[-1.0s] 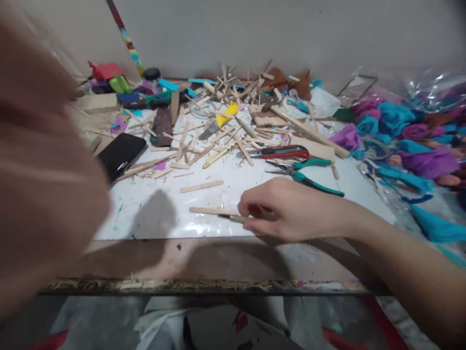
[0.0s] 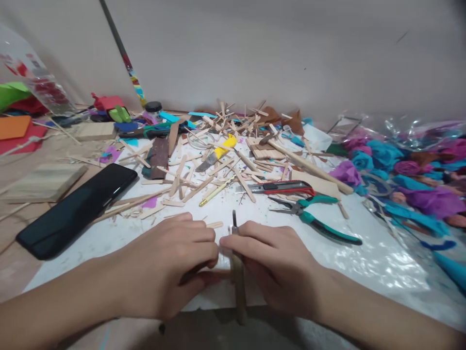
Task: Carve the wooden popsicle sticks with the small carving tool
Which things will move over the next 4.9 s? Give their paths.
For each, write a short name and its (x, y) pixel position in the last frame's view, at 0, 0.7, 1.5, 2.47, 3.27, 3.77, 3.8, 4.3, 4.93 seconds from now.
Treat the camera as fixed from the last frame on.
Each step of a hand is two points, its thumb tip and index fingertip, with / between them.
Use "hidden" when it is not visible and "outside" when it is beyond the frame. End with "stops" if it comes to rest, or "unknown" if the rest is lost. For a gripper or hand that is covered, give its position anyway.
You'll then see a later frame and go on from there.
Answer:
wooden-handled carving tool: (238, 270) (290, 224) (273, 228) (273, 232) (269, 233) (267, 233) (267, 233) (273, 217) (285, 242)
wooden popsicle stick: (213, 275) (218, 252) (219, 251) (217, 251) (216, 248) (216, 248) (216, 248) (216, 248) (223, 246)
left hand: (211, 269)/(203, 277) (198, 253)/(198, 267) (205, 245)/(200, 263) (210, 249)/(205, 260) (213, 225)/(216, 222) (212, 221)/(212, 230) (211, 219)/(211, 229) (210, 212)/(204, 219) (204, 247)/(207, 265)
right hand: (245, 251)/(223, 247) (242, 226)/(242, 227) (245, 240)/(244, 205) (260, 231)/(251, 209) unknown

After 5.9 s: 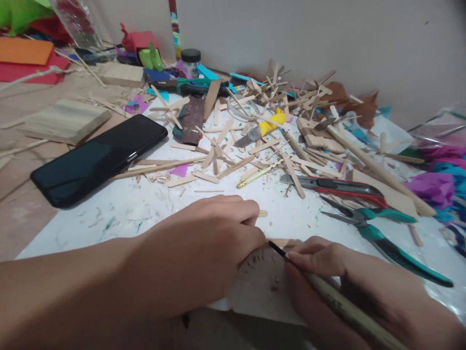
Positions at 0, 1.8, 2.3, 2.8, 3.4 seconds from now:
wooden-handled carving tool: (335, 299) (331, 314) (352, 314) (343, 320) (382, 243)
left hand: (244, 244)/(245, 268) (237, 258)/(249, 265) unknown
right hand: (292, 267)/(297, 290) (295, 281)/(295, 290) (296, 273)/(298, 287) (289, 279)/(303, 317) (302, 227)/(299, 233)

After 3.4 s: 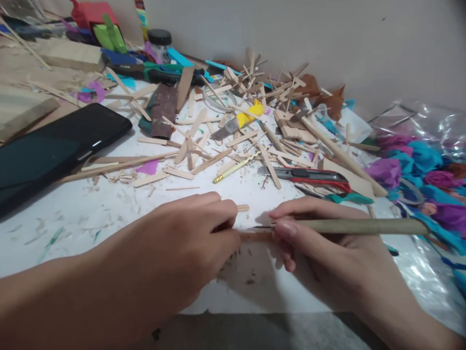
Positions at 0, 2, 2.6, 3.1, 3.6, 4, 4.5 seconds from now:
wooden-handled carving tool: (342, 227) (334, 240) (332, 241) (339, 245) (349, 233) (346, 233) (338, 235)
right hand: (273, 218)/(272, 224) (262, 226)/(272, 250) (257, 231)/(263, 249) (254, 237)/(267, 256) (263, 218)/(269, 237) (265, 218)/(268, 227) (263, 228)/(265, 242)

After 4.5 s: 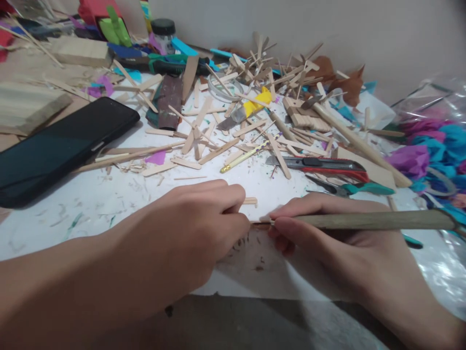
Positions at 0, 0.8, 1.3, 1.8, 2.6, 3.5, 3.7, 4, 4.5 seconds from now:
wooden-handled carving tool: (355, 221) (353, 227) (356, 227) (356, 227) (366, 223) (352, 245) (352, 240) (353, 238) (349, 273)
left hand: (223, 220)/(228, 250) (228, 218)/(222, 252) (224, 214)/(219, 247) (229, 219)/(222, 252) (226, 223)/(222, 251) (229, 220)/(226, 250) (229, 220)/(231, 247) (224, 222)/(230, 249) (229, 227)/(225, 257)
right hand: (272, 215)/(275, 230) (267, 222)/(270, 231) (270, 222)/(278, 235) (274, 215)/(280, 231) (278, 208)/(280, 225) (277, 222)/(280, 236) (273, 221)/(276, 235) (273, 223)/(278, 235) (278, 231)/(280, 249)

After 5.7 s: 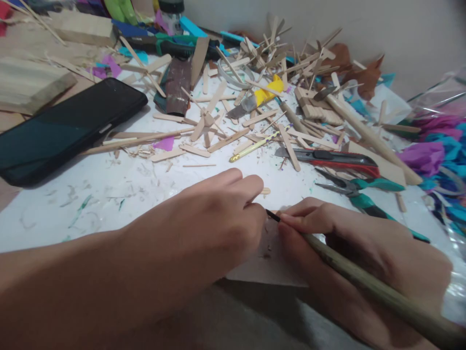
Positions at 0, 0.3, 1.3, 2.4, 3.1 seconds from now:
wooden-handled carving tool: (358, 276) (364, 281) (369, 268) (397, 254) (365, 207)
left hand: (239, 221)/(233, 250) (236, 220)/(236, 248) (226, 212)/(232, 239) stops
right hand: (287, 225)/(289, 246) (291, 226)/(295, 254) (281, 222)/(284, 237) (292, 213)/(295, 220) (288, 199)/(284, 222)

